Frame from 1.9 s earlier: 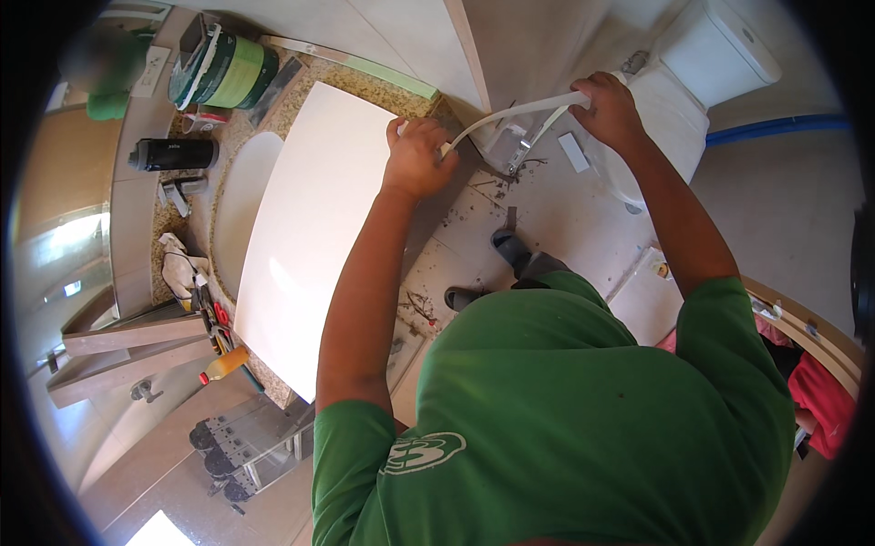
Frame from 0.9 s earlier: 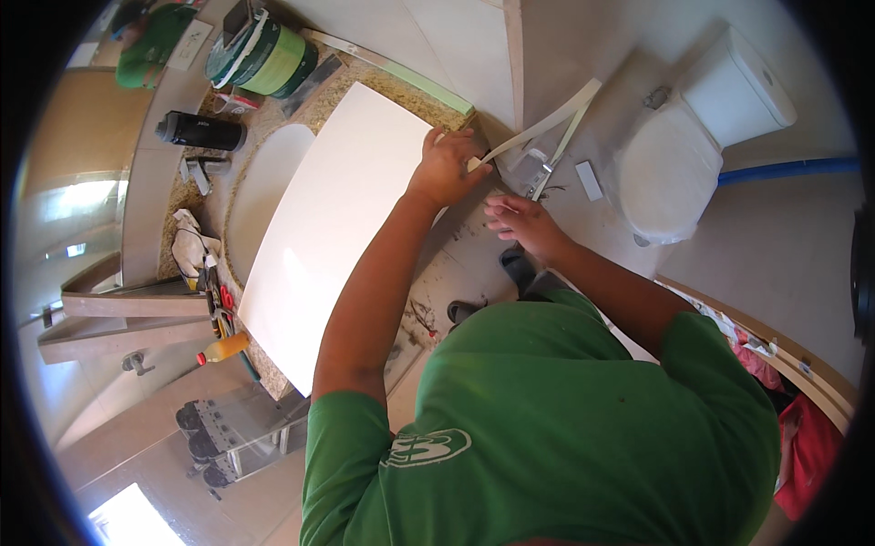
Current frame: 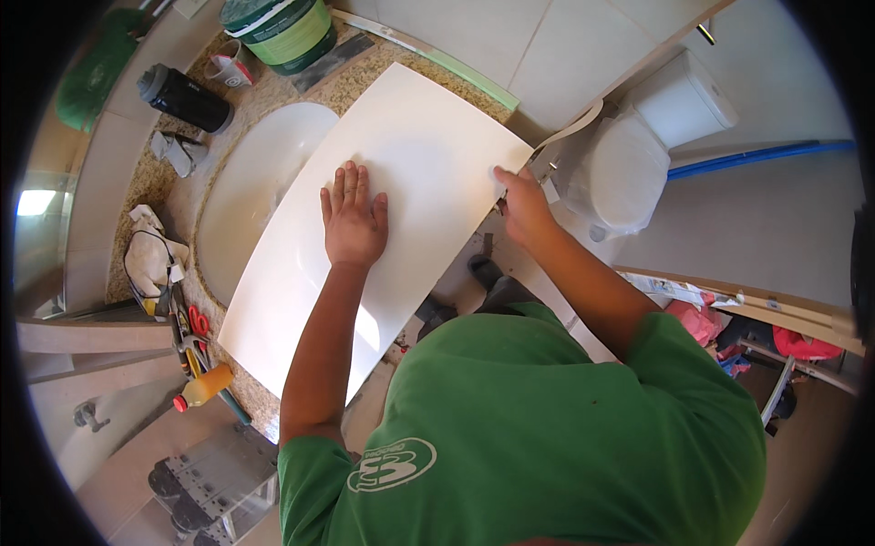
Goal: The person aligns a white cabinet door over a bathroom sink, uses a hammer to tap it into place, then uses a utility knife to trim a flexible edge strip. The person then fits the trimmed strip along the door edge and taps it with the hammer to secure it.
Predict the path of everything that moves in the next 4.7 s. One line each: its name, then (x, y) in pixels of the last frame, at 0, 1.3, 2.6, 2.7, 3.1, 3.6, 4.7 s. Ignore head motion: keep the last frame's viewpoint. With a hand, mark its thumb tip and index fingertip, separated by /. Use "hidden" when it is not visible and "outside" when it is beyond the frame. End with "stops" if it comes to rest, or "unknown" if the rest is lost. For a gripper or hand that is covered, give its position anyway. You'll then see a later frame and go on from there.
small grey sandpaper piece: (499, 184) (513, 174) (473, 226) (456, 249) (473, 241) (455, 254) hidden
right hand: (493, 168)/(500, 159) (510, 156)/(514, 146) (477, 214)/(472, 204) (462, 237)/(457, 225) (473, 226)/(470, 215) (457, 241)/(453, 236) (546, 283)/(545, 279)

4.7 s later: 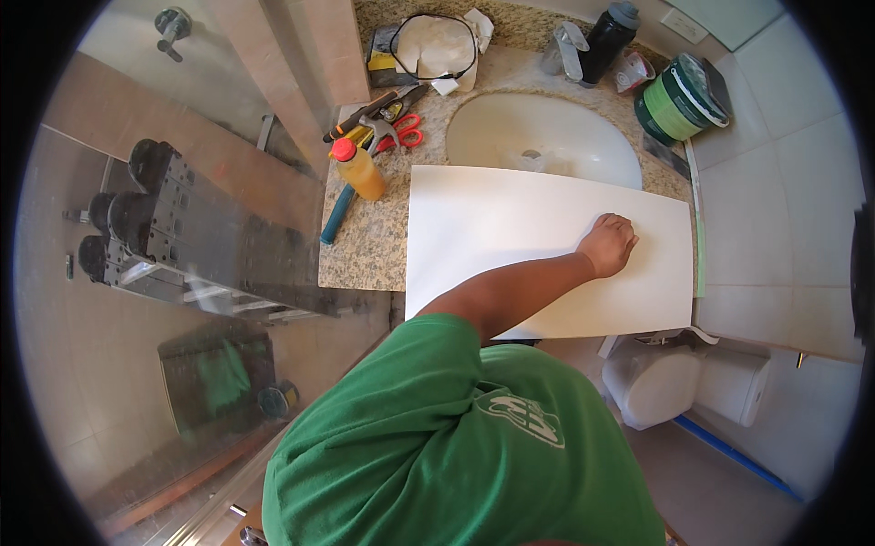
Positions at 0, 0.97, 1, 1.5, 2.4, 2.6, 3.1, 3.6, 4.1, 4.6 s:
claw hammer with teal grip: (353, 186) (352, 186) (352, 187) (337, 145) (558, 216) (604, 278) (576, 339) (523, 358) (484, 364) (474, 366)
left hand: (635, 241)/(625, 244) (350, 206)/(339, 196) (351, 205)/(340, 196) (338, 169)/(325, 156) (502, 262)/(497, 238) (557, 317)/(555, 289) (387, 282)/(383, 292) (415, 288)/(420, 290) (425, 292)/(430, 300) (427, 293)/(433, 302)
right hand: (577, 397)/(576, 394) (591, 383)/(589, 389) (591, 384)/(589, 389) (585, 388)/(585, 394) (609, 296)/(599, 264) (614, 267)/(587, 240) (586, 345)/(586, 343) (514, 366)/(529, 361) (472, 370)/(491, 370) (463, 375)/(480, 376)

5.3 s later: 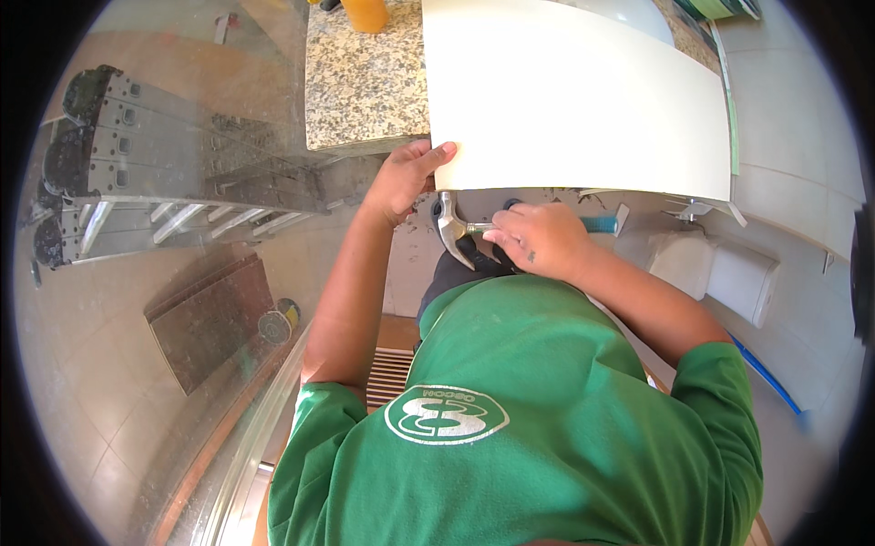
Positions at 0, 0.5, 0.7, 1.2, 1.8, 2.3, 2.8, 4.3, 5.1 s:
claw hammer with teal grip: (506, 227) (496, 231) (495, 225) (502, 224) (531, 240) (522, 245) (541, 230) (526, 229) (494, 231)
right hand: (492, 242)/(507, 242) (487, 240)/(503, 239) (484, 242)/(500, 240) (492, 238)/(508, 237) (514, 254)/(523, 244) (503, 254)/(515, 250) (520, 245)/(533, 247) (502, 238)/(522, 242) (472, 244)/(484, 246)

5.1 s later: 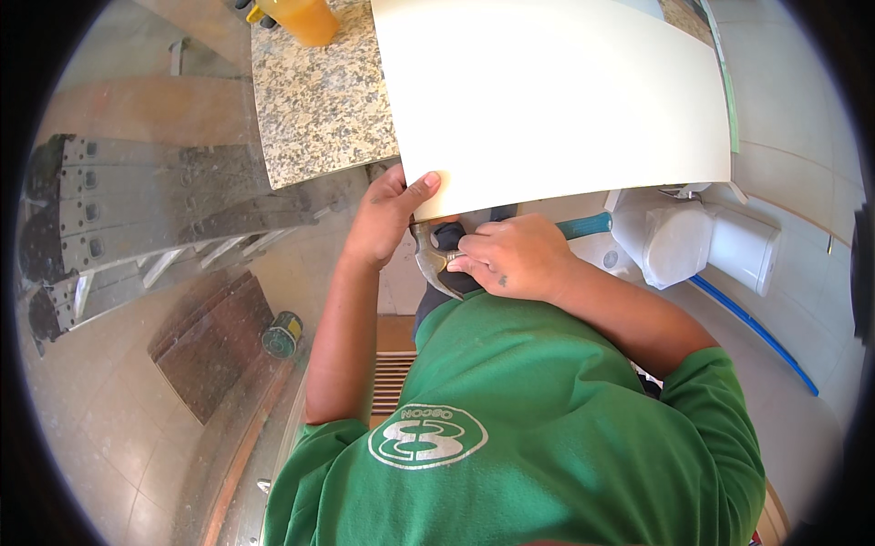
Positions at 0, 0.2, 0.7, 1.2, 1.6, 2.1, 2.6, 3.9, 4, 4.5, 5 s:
claw hammer with teal grip: (485, 248) (487, 249) (549, 243) (633, 266) (652, 256) (682, 244) (716, 191) (718, 178) (721, 179) (689, 183) (652, 179)
white cabinet door: (562, 101) (561, 99) (558, 98) (564, 94) (636, 105) stops
left hand: (435, 170)/(440, 173) (433, 170)/(439, 174) (431, 170)/(437, 173) (419, 176)/(423, 176) (401, 186)/(376, 180) (444, 175)/(452, 129) (648, 79)/(656, 60) (645, 32)/outside stops
right hand: (463, 267)/(476, 265) (466, 267)/(479, 267) (525, 255)/(544, 254) (616, 267)/(626, 266) (646, 268)/(629, 286) (683, 259)/(654, 267) (712, 206)/(692, 200) (718, 185)/(685, 178) (727, 187)/(695, 177) (695, 187)/(660, 184) (658, 185)/(635, 186)

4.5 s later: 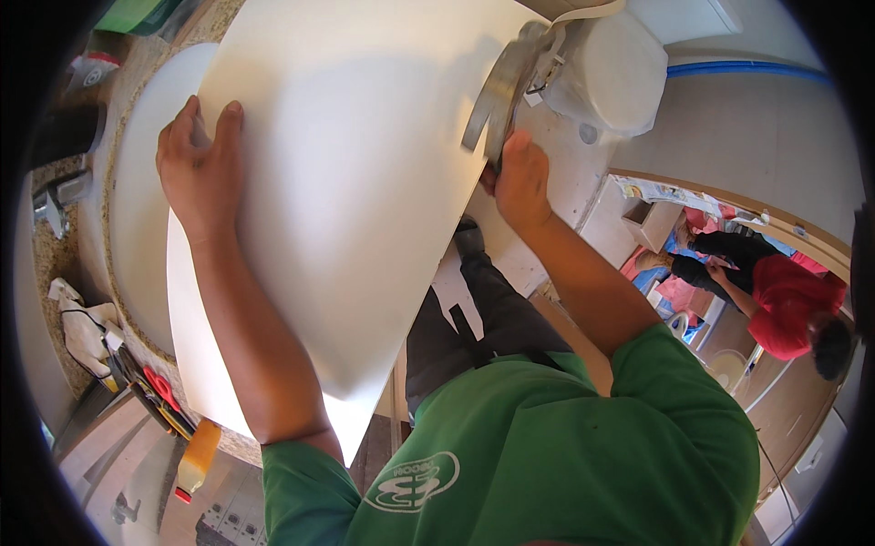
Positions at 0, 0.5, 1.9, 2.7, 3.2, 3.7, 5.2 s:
claw hammer with teal grip: (510, 116) (462, 186) (489, 171) (458, 265) (506, 269) (452, 209) (372, 355)
left hand: (231, 106)/(192, 100) (230, 105)/(191, 100) (230, 104)/(191, 97) (234, 95)/(198, 89) (233, 85)/(194, 76) (285, 356)/(245, 314) (295, 363)/(268, 329)
right hand: (516, 126)/(484, 163) (468, 201)/(458, 214) (489, 188)/(463, 218) (465, 290)/(449, 303) (502, 291)/(484, 308) (462, 231)/(447, 259) (386, 377)/(386, 372)

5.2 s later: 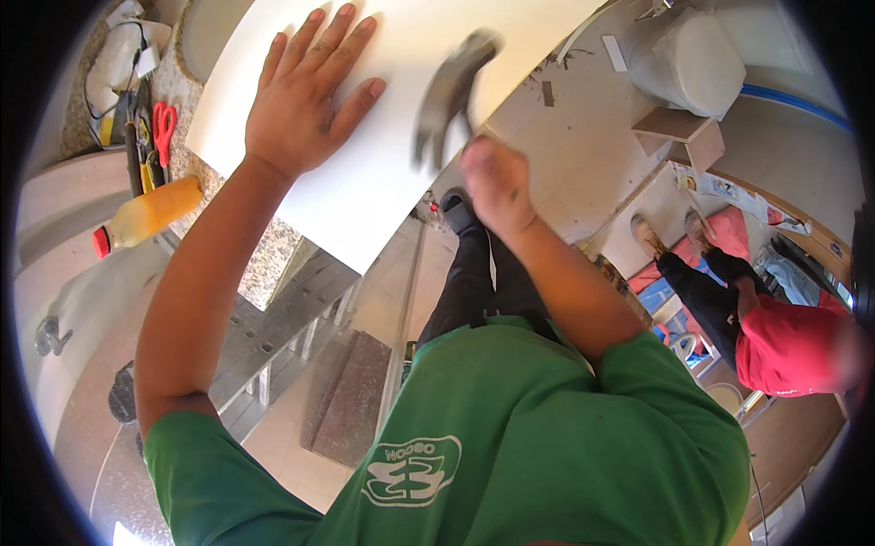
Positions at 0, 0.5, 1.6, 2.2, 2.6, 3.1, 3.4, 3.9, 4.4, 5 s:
claw hammer with teal grip: (462, 120) (440, 166) (376, 263) (368, 306) (383, 257) (389, 227) (547, 8) (432, 92) (416, 138) (584, 111)
right hand: (475, 142)/(462, 164) (440, 190)/(438, 211) (377, 274)/(386, 260) (379, 306)/(408, 289) (389, 259)/(405, 245) (403, 227)/(419, 233) (533, 44)/(514, 77) (451, 114)/(446, 128) (436, 145)/(428, 162) (584, 146)/(588, 150)

